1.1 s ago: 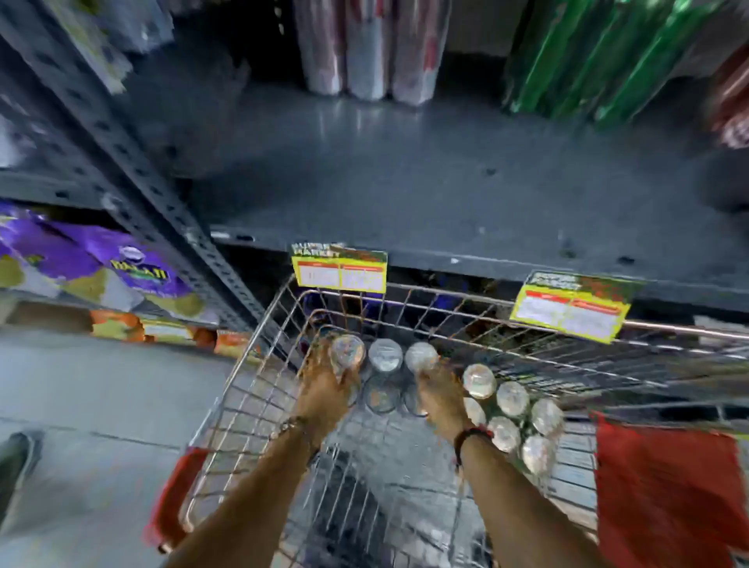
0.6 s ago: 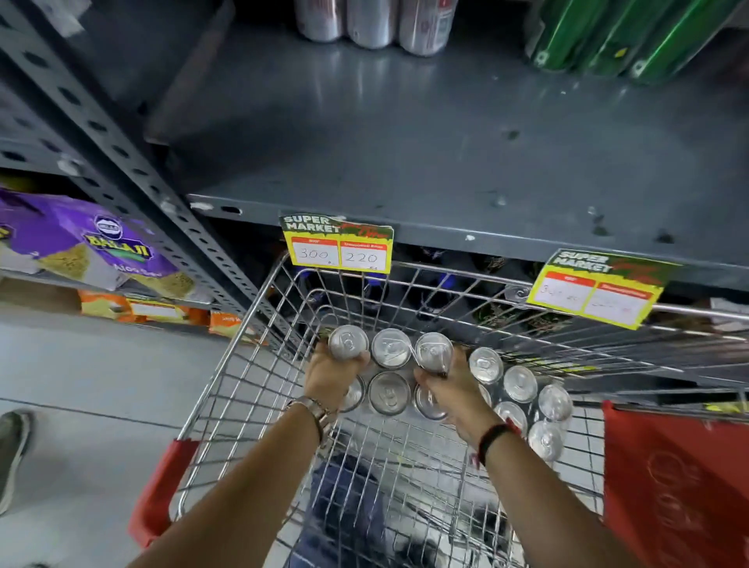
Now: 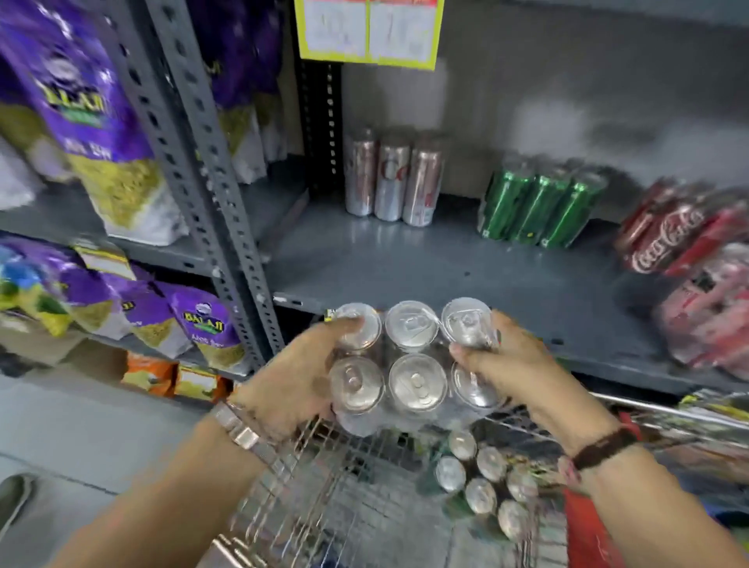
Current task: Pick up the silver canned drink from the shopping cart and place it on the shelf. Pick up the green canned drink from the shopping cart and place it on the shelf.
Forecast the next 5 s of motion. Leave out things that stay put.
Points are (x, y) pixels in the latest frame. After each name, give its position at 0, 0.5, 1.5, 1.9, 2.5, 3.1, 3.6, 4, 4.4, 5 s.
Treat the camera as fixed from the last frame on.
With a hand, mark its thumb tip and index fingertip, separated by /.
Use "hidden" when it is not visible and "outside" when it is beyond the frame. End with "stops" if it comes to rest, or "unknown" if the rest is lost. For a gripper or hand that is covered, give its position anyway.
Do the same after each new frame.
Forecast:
silver six-pack of cans: (414, 367) (387, 248) (338, 232) stops
green six-pack of cans: (482, 486) (482, 486) (490, 470) (484, 481) (601, 402) (542, 249) (531, 258) (555, 274) stops
left hand: (370, 323)/(388, 343) (338, 154)/(346, 174) (481, 444)/(457, 407) (474, 466)/(463, 441) (543, 372)/(550, 361) (498, 166)/(537, 204) (517, 318)/(490, 273) (505, 328)/(488, 285) (506, 325)/(484, 298) (504, 326)/(486, 295)
right hand: (446, 346)/(465, 320) (408, 190)/(411, 184) (510, 478)/(539, 476) (496, 487)/(506, 484) (636, 385)/(639, 384) (569, 215)/(574, 225) (536, 313)/(557, 279) (559, 335)/(593, 305) (554, 337)/(587, 314) (554, 339)/(590, 311)

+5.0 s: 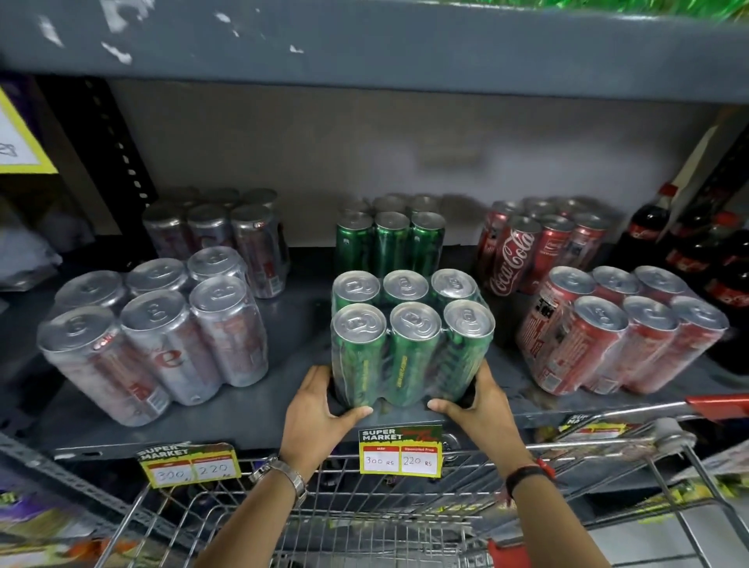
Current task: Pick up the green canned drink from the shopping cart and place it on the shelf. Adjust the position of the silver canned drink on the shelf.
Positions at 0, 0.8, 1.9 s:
silver six-pack of cans: (161, 334) (178, 327) (187, 342)
left hand: (369, 407)/(345, 374) (160, 408)/(125, 380) (158, 424)/(129, 383)
right hand: (424, 408)/(453, 365) (221, 388)/(248, 337) (213, 419)/(255, 376)

